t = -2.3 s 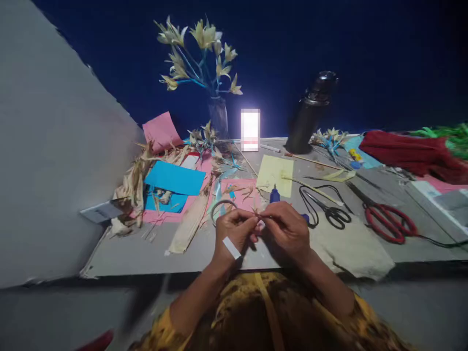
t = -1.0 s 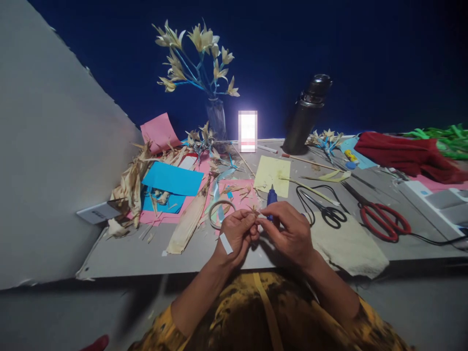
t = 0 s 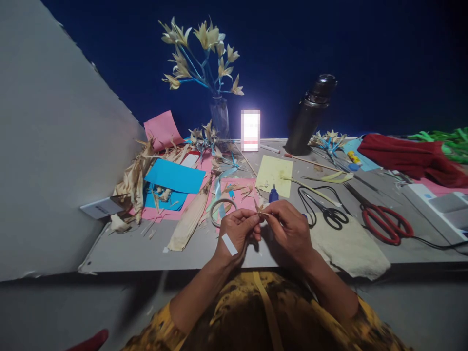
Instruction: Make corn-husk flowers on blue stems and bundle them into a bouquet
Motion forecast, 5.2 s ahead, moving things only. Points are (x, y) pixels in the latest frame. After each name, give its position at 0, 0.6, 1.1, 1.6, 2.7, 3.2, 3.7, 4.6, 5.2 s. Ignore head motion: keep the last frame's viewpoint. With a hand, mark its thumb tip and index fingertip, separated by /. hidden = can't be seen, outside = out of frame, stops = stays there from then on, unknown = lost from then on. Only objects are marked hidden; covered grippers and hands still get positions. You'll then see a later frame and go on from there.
small corn-husk flower: (259, 211) (248, 213) (243, 208) (239, 196) (259, 184) (264, 187) (262, 190) (258, 196) (253, 193)
blue hot glue gun: (274, 197) (274, 197) (277, 206) (293, 190) hidden hidden (316, 204) (312, 210) (337, 217)
short white tape strip: (230, 245) (228, 248) (219, 243) (217, 231) (238, 216) (241, 217) (239, 220) (236, 223) (232, 223)
left hand: (262, 216)/(257, 217) (257, 213)/(248, 213) (252, 213)/(247, 211) (246, 200)/(247, 198) (262, 185)/(257, 187) (270, 190)/(263, 189) (270, 191)/(262, 189) (268, 193)/(258, 192) (263, 195)/(252, 193)
right hand: (268, 214)/(264, 219) (273, 216)/(270, 216) (286, 217)/(285, 207) (296, 203)/(289, 196) unknown

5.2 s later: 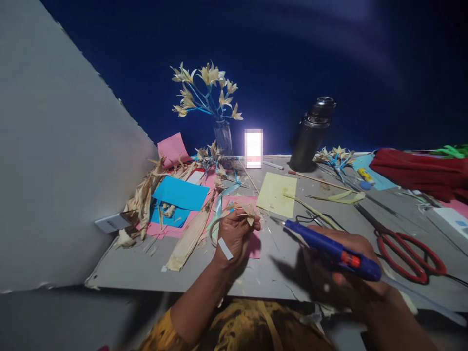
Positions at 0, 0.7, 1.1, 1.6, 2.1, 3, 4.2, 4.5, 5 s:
small corn-husk flower: (249, 216) (256, 224) (263, 233) (270, 244) (276, 247) (276, 249) (274, 249) (281, 237) (318, 199)
blue hot glue gun: (335, 253) (276, 224) stops
short white tape strip: (225, 249) (232, 263) (233, 272) (227, 277) (228, 281) (227, 266) (229, 262) (230, 261) (199, 259)
left hand: (258, 220)/(249, 216) (261, 226)/(255, 225) (264, 235)/(257, 234) (268, 248)/(265, 253) (272, 253)/(268, 255) (277, 259)/(267, 252) (278, 264)/(268, 256) (279, 255)/(268, 248) (248, 245)/(244, 252)
right hand: (329, 275)/(308, 256) (279, 230)/(278, 231) (272, 232)/(271, 237) (274, 240)/(274, 246) (275, 245)/(277, 247) (275, 251)/(274, 252) (275, 258)/(276, 259) (277, 245)/(278, 249) (309, 205)/(306, 205)

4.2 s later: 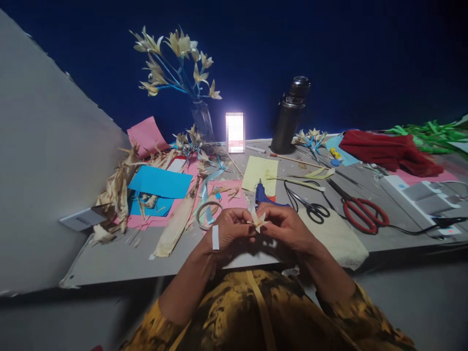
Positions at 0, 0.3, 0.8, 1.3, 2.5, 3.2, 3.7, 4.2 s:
small corn-husk flower: (257, 221) (263, 210) (294, 173) (263, 179) (252, 209) (233, 193) (223, 199) (226, 194)
short white tape strip: (216, 238) (217, 238) (186, 240) (185, 230) (213, 240) (225, 239) (209, 239) (208, 228)
left hand: (261, 232)/(252, 229) (262, 225)/(252, 222) (233, 221)/(230, 229) (212, 190)/(211, 194) (252, 211)/(248, 215) (225, 201)/(228, 203) (230, 201)/(224, 204) (229, 196)/(225, 200)
right hand: (258, 228)/(260, 230) (260, 217)/(261, 221) (287, 179)/(284, 180) (259, 183)/(261, 190) (249, 211)/(255, 209) (235, 242)/(234, 232) (228, 244)/(214, 243) (217, 238)/(208, 239)

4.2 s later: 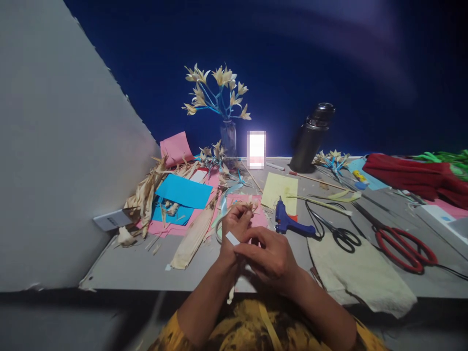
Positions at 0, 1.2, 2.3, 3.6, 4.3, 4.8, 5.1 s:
small corn-husk flower: (251, 207) (259, 210) (251, 214) (247, 236) (246, 232) (249, 233) (252, 234)
short white tape strip: (233, 240) (228, 246) (245, 260) (255, 239) (260, 242) (256, 248) (259, 250)
left hand: (256, 208)/(249, 213) (264, 217)/(263, 216) (245, 221)/(251, 217) (246, 236)/(244, 238) (249, 234)/(244, 235) (247, 236)/(246, 237) (251, 237)/(249, 240)
right hand: (245, 252)/(235, 252) (264, 221)/(263, 228) (255, 266)/(244, 267) (259, 237)/(260, 236) (274, 232)/(266, 239) (265, 244)/(264, 248) (266, 250)/(266, 255)

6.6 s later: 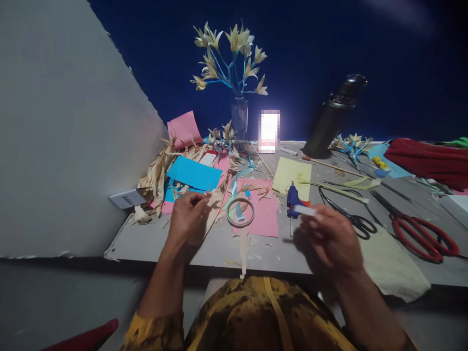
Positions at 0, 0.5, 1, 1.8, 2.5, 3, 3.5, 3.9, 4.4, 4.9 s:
small corn-husk flower: (210, 196) (211, 201) (181, 191) stops
short white tape strip: (305, 211) (325, 205) (346, 199) (294, 223) (287, 228) (279, 238) (287, 240) (282, 239) (278, 251) (281, 240)
left hand: (208, 199)/(208, 204) (209, 202)/(211, 205) (177, 191)/(174, 190) (287, 242)/(275, 268) (270, 224)/(265, 229) (280, 236)/(274, 239) (275, 239)/(274, 253) (276, 240)/(271, 243) (280, 242)/(273, 247) (284, 237)/(279, 243)
right hand: (312, 216)/(312, 220) (406, 210)/(413, 214) (343, 214)/(353, 219) (303, 228)/(305, 236) (299, 228)/(290, 235) (283, 239)/(285, 246) (293, 242)/(297, 253) (288, 241)/(291, 251) (282, 252)/(282, 250) (288, 236)/(284, 244)

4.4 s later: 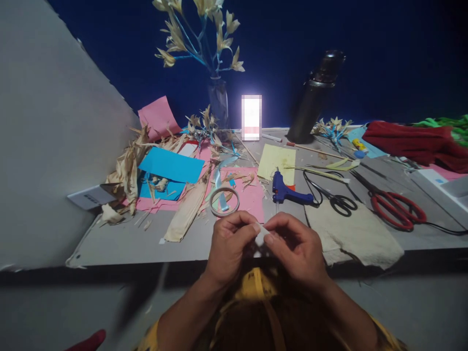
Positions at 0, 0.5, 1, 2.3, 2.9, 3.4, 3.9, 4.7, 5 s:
short white tape strip: (261, 236) (263, 224) (264, 224) (265, 227) (255, 224) (249, 169) (252, 174) (255, 175) (255, 177)
left hand: (262, 226)/(256, 232) (265, 221)/(262, 228) (266, 225)/(262, 229) (266, 226)/(265, 233) (258, 223)/(252, 234) (247, 169)/(243, 179) (253, 175)/(252, 184) (256, 172)/(252, 179) (257, 170)/(251, 174)
right hand: (265, 237)/(265, 234) (270, 220)/(267, 228) (266, 218)/(267, 226) (265, 220)/(268, 226) (253, 218)/(257, 221) (259, 170)/(256, 178) (257, 175)/(253, 180) (257, 169)/(259, 179) (258, 169)/(259, 180)

